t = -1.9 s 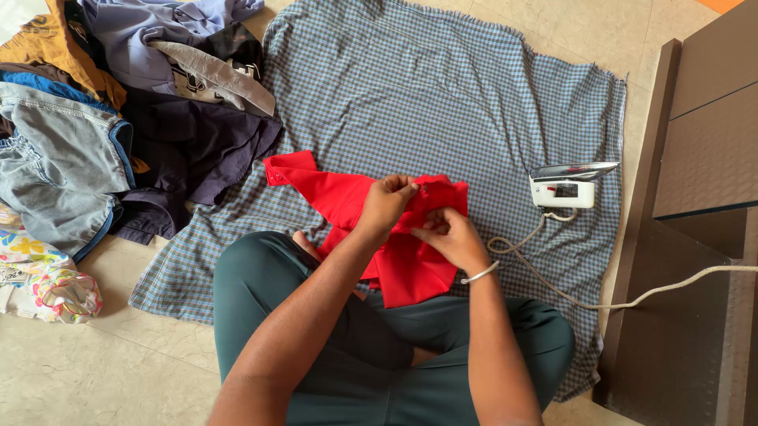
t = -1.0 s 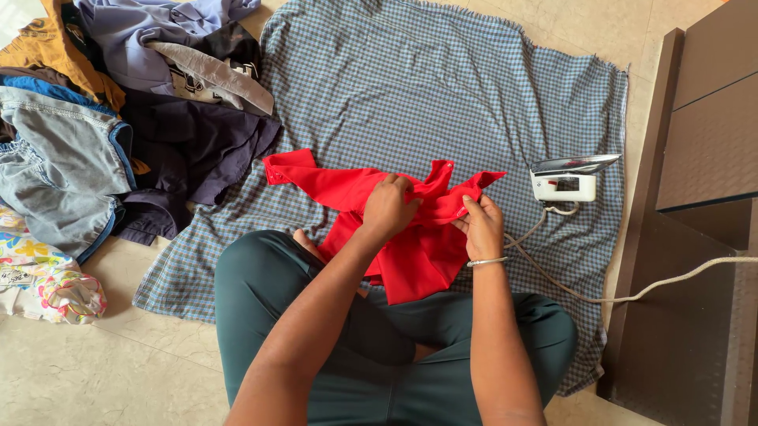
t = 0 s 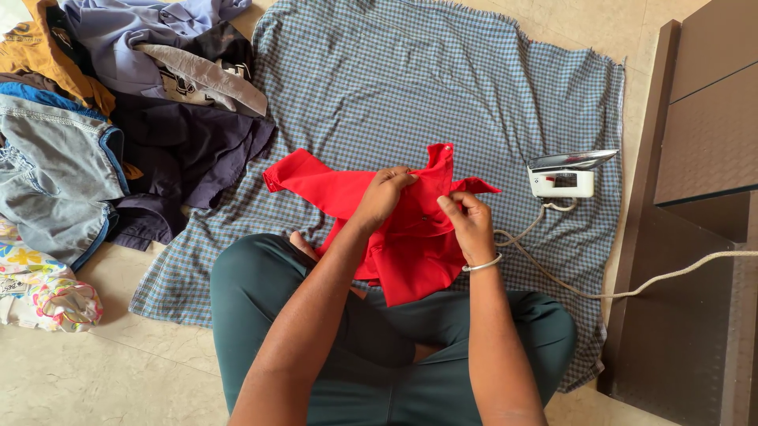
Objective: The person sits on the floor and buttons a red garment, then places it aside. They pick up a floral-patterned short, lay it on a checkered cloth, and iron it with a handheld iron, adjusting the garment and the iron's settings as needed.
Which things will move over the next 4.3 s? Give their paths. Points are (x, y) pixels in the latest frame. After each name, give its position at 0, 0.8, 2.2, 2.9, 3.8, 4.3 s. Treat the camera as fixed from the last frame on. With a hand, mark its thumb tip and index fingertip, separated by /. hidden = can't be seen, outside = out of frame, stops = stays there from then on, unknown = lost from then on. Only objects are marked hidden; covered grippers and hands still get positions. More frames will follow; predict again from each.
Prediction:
left hand: (413, 177)/(413, 189) (427, 189)/(423, 185) (427, 195)/(422, 194) (424, 203)/(425, 201) (431, 191)/(424, 201) (420, 175)/(425, 183)
right hand: (443, 201)/(442, 202) (441, 205)/(449, 183) (443, 200)/(451, 193) (436, 202)/(444, 193) (439, 201)/(440, 192) (410, 215)/(424, 209)

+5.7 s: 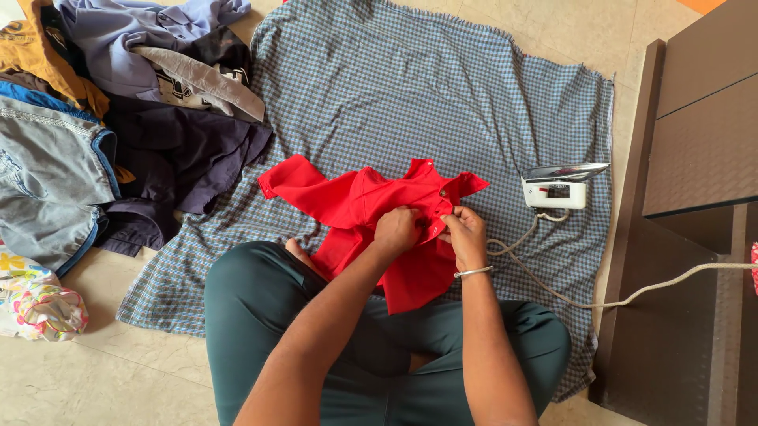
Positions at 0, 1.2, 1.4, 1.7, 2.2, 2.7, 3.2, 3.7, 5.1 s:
left hand: (420, 225)/(418, 219) (421, 212)/(418, 211) (422, 212)/(421, 210) (423, 212)/(419, 211) (418, 214)/(413, 212) (419, 216)/(415, 213) (418, 212)/(420, 210) stops
right hand: (445, 214)/(443, 214) (429, 217)/(430, 209) (424, 221)/(429, 210) (436, 215)/(434, 210) (435, 214)/(434, 209) (432, 216)/(429, 210) (430, 215)/(427, 208) (434, 212)/(431, 205) (438, 214)/(433, 206)

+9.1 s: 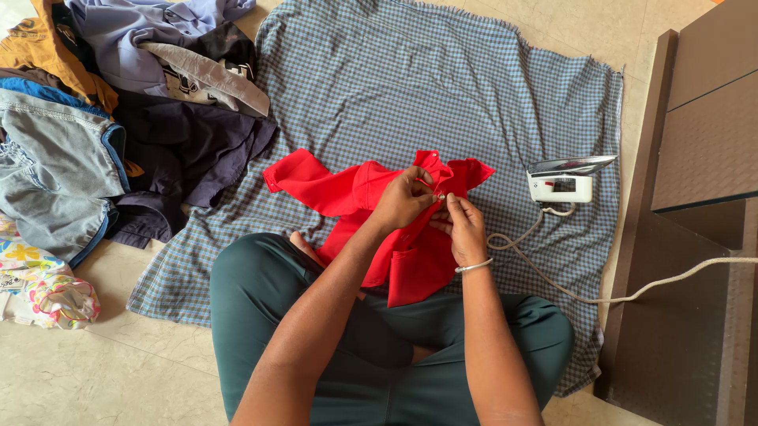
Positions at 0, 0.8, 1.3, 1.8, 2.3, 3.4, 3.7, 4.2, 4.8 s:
left hand: (433, 198)/(428, 183) (422, 172)/(415, 163) (405, 203)/(400, 196) (396, 221)/(395, 212) (419, 192)/(415, 193) (392, 191)/(374, 188) (402, 218)/(385, 197) (374, 199)/(382, 182) (385, 186)/(394, 181)
right hand: (451, 197)/(440, 201) (409, 221)/(422, 216) (466, 210)/(464, 204) (440, 204)/(456, 197) (457, 203)/(449, 201) (469, 191)/(471, 180) (405, 301)/(393, 296) (432, 276)/(439, 250) (422, 299)/(424, 272)

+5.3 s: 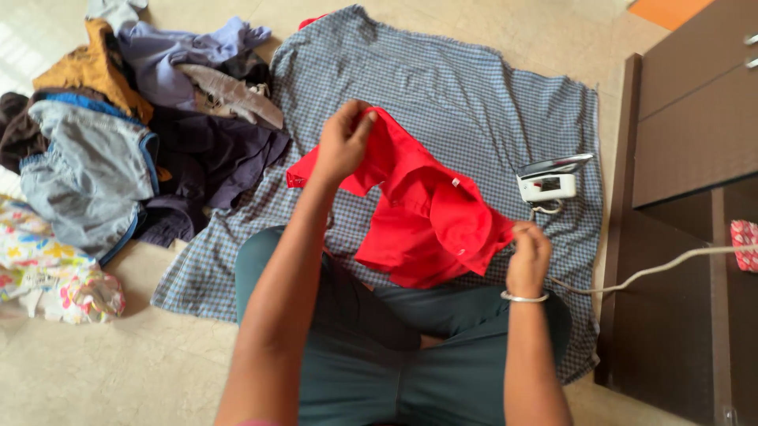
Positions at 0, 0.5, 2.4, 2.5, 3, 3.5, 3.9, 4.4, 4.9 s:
red long-sleeved shirt: (415, 204) (413, 202) (442, 98) (422, 132) (410, 194) (433, 196) (454, 197) (444, 195) (469, 202)
left hand: (373, 116)/(371, 120) (515, 107)/(493, 97) (232, 4)/(234, 1) (237, 54)/(243, 43) (257, 172)/(258, 164) (423, 231)/(414, 198) (384, 142)/(398, 117) (417, 118)/(437, 114) (499, 133)/(488, 106)
right hand: (520, 228)/(510, 231) (416, 238)/(438, 192) (621, 155)/(628, 160) (552, 199)/(555, 196) (476, 242)/(479, 236) (510, 190)/(516, 192) (506, 210)/(529, 188) (502, 190)/(509, 181) (519, 154)/(521, 135)

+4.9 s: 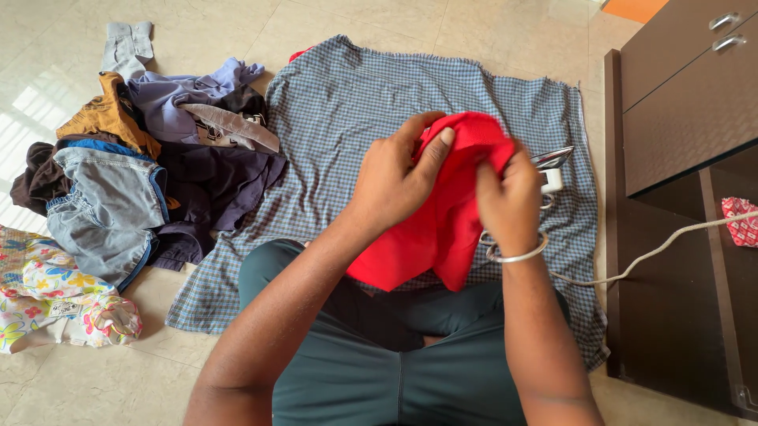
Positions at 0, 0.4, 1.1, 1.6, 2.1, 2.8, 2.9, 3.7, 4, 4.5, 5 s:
red long-sleeved shirt: (436, 207) (478, 172) (427, 166) (439, 154) (448, 190) (454, 176) (466, 176) (485, 124) (423, 185) (386, 234) (400, 232)
left hand: (448, 140)/(441, 117) (463, 191)/(442, 137) (469, 202)/(432, 178) (448, 204)/(427, 186) (449, 209)/(401, 179) (408, 194)/(401, 171) (399, 189)/(399, 177) (297, 127)/(294, 113) (258, 201)/(257, 186) (279, 208)/(282, 199) (387, 177)/(386, 151)
right hand: (482, 159)/(481, 142) (553, 85)/(561, 78) (489, 106)/(496, 95) (529, 114)/(543, 97) (510, 131)/(524, 123) (530, 145)/(550, 133) (556, 143)/(576, 133) (665, 99)/(638, 89) (553, 225)/(551, 215) (487, 283)/(484, 269) (484, 277)/(483, 265)

